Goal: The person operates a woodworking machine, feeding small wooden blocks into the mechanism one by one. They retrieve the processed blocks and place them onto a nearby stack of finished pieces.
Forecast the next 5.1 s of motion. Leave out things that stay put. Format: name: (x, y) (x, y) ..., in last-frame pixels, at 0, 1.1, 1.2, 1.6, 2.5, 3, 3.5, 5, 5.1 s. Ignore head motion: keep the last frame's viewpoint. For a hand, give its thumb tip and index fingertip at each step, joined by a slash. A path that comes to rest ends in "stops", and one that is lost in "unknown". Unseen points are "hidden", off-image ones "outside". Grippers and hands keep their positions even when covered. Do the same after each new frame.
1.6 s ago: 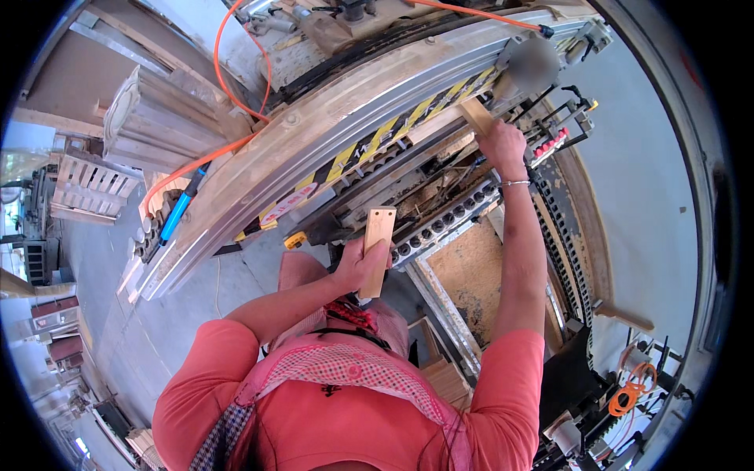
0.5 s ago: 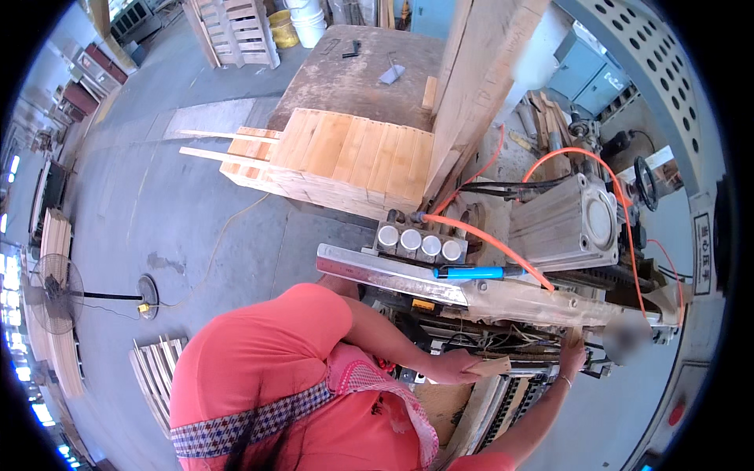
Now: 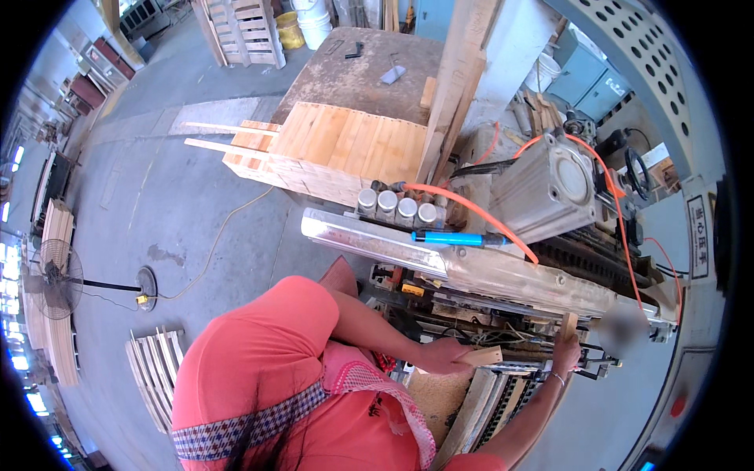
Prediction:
small wooden block: (478, 357) (454, 354) (454, 354) (450, 349) (447, 347) (447, 345) (448, 345) (276, 231) (258, 196)
left hand: (470, 370)/(464, 360) (456, 364)/(461, 355) (455, 364)/(461, 355) (452, 361)/(456, 352) (450, 356)/(451, 351) (451, 353)/(453, 347) (449, 352)/(452, 347) (280, 230)/(281, 222) (259, 187)/(264, 186)
right hand: (559, 333)/(569, 339) (555, 331)/(563, 336) (555, 331)/(564, 336) (558, 334)/(566, 337) (559, 332)/(567, 335) (560, 329)/(568, 333) (561, 329)/(566, 332) (566, 334)/(583, 332) (563, 338)/(583, 335)

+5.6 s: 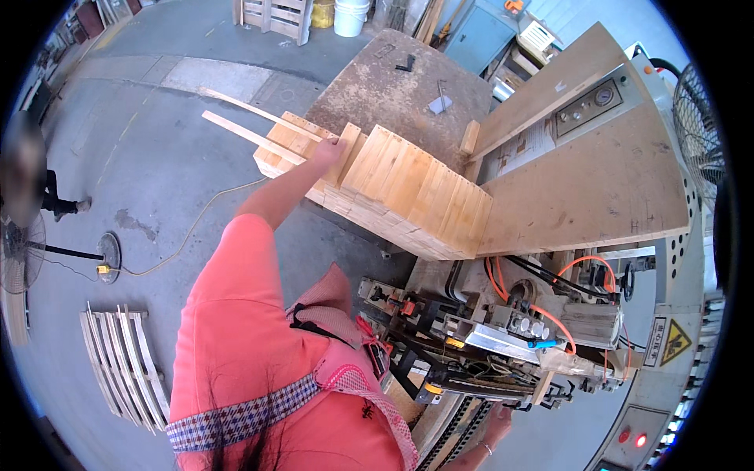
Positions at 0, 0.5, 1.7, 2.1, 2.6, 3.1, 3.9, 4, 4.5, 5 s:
small wooden block: hidden hidden hidden outside outside (471, 422) (448, 371) (445, 368) (440, 369) (439, 369)
left hand: (347, 142)/(342, 144) (353, 150)/(350, 149) (400, 305)/(407, 298) (412, 345)/(419, 344) (412, 346)/(416, 346) (296, 316)/(293, 312) (387, 340)/(389, 331) (390, 339)/(392, 330) (378, 339)/(382, 330) (372, 337)/(377, 330)
right hand: (495, 409)/(504, 409) (478, 421)/(486, 421) (438, 445)/(437, 447) outside outside (455, 428)/(471, 424) (434, 384)/(453, 372) (432, 384)/(448, 372) stops

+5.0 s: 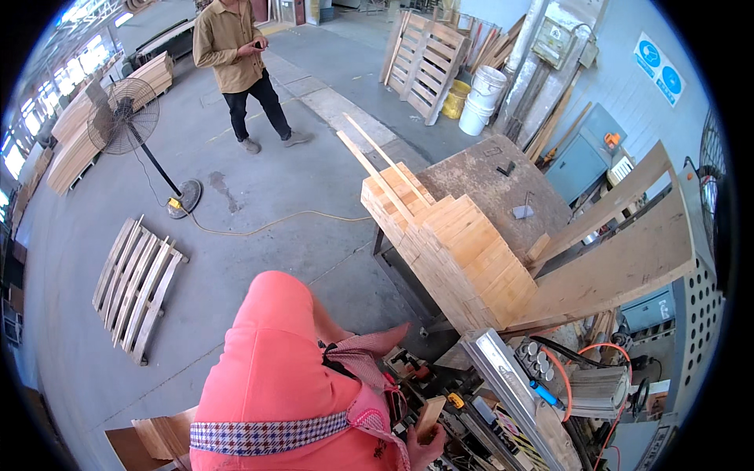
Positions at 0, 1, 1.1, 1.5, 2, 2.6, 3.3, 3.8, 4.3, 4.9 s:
small wooden block: outside outside outside outside outside outside outside outside (443, 454) (432, 433)
small wooden block: (429, 418) (428, 407) (425, 403) (423, 396) (411, 395) (415, 463) outside outside outside outside
handful of green and yellow wrapped candies: hidden (410, 150) (415, 146) (419, 138) hidden hidden (413, 429) hidden hidden hidden
left hand: (383, 366)/(390, 364) (390, 139)/(413, 140) (394, 134)/(418, 135) (401, 123)/(421, 127) (425, 139)/(422, 139) (405, 357)/(410, 361) (415, 440)/(418, 442) outside/(458, 469) (422, 465)/(430, 464) (421, 438)/(422, 440)
right hand: (411, 426)/(434, 423) (405, 413)/(427, 415) (402, 409)/(423, 411) (401, 401)/(422, 405) (389, 401)/(412, 406) (394, 467)/outside outside outside outside outside

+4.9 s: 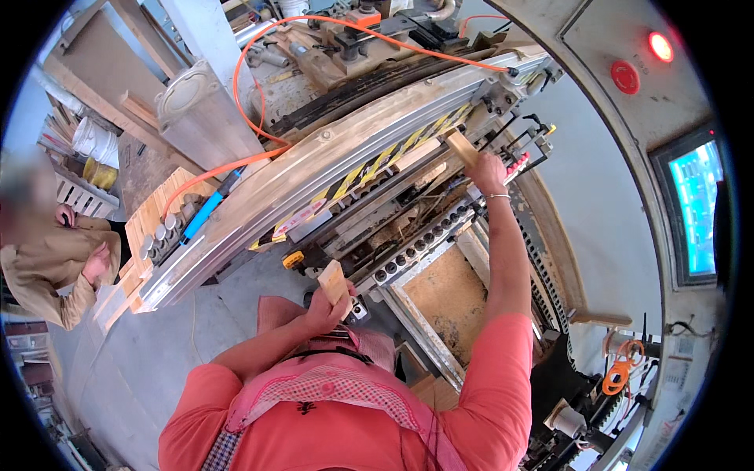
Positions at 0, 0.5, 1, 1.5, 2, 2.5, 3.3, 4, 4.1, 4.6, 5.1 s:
small wooden block: (336, 288) (331, 287) (331, 287) (337, 288) (335, 288) (333, 286) (333, 284) (342, 279) (351, 282) (372, 287) (369, 283)
left hand: (345, 297)/(350, 294) (341, 297)/(349, 289) (342, 297)/(351, 291) (347, 297)/(354, 291) (344, 297)/(352, 291) (342, 296)/(351, 289) (344, 293)/(353, 288) (350, 289)/(358, 280) (355, 292)/(359, 280) (370, 298)/(371, 288) (370, 300)/(370, 291)
right hand: (465, 171)/(478, 165) (462, 166)/(476, 164) (456, 159)/(471, 157) (458, 160)/(474, 155) (457, 158)/(471, 155) (453, 156)/(467, 153) (452, 156)/(465, 154) (454, 154)/(469, 152) (454, 154)/(469, 151) (468, 159)/(475, 154) (468, 164)/(475, 159)

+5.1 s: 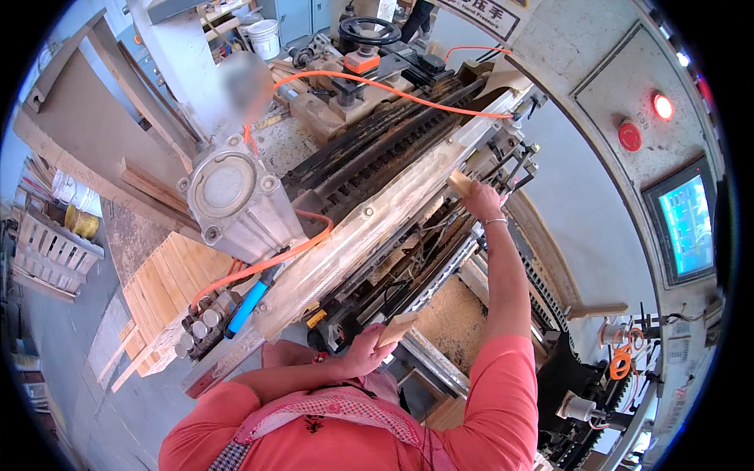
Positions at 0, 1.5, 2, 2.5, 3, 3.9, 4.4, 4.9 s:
small wooden block: (395, 331) (386, 331) (385, 330) (384, 332) (387, 333) (390, 331) (399, 353) (155, 367)
small wooden block: (463, 186) (465, 186) (462, 188) (458, 189) (461, 189) (459, 188) (459, 190) (462, 219)
left hand: (395, 345)/(394, 336) (387, 349)/(392, 336) (386, 348)/(389, 335) (386, 348)/(390, 338) (388, 349)/(394, 339) (390, 349)/(393, 340) (393, 364)/(394, 345) (160, 375)/(162, 368)
right hand: (468, 199)/(474, 193) (464, 194)/(467, 189) (463, 198)/(466, 192) (455, 202)/(464, 195) (458, 200)/(463, 196) (457, 198)/(461, 194) (460, 195)/(468, 187) (455, 232)/(470, 219)

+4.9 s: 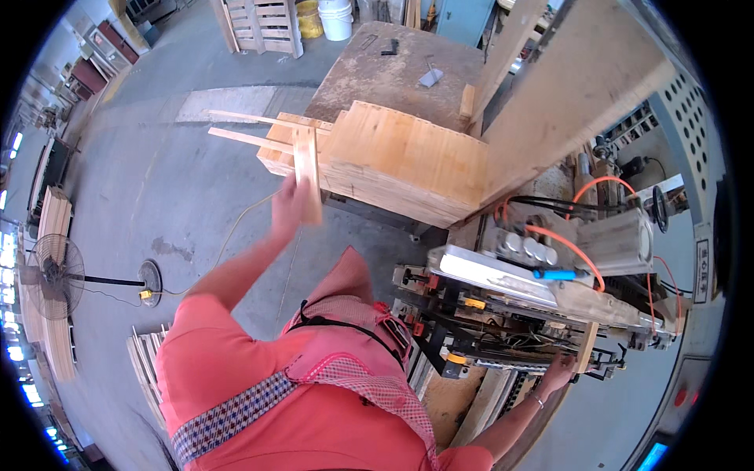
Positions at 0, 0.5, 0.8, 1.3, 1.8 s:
small wooden block: (307, 174) (342, 140) (340, 140) (337, 139) (334, 139)
left hand: (306, 183)/(309, 182) (337, 136)/(338, 139) (333, 155)/(338, 147) (323, 172)/(330, 151) (322, 169)/(325, 154)
right hand: (560, 350)/(571, 353) (513, 388)/(521, 389) (500, 396)/(506, 396) (492, 397)/(500, 394) (478, 409)/(484, 406)

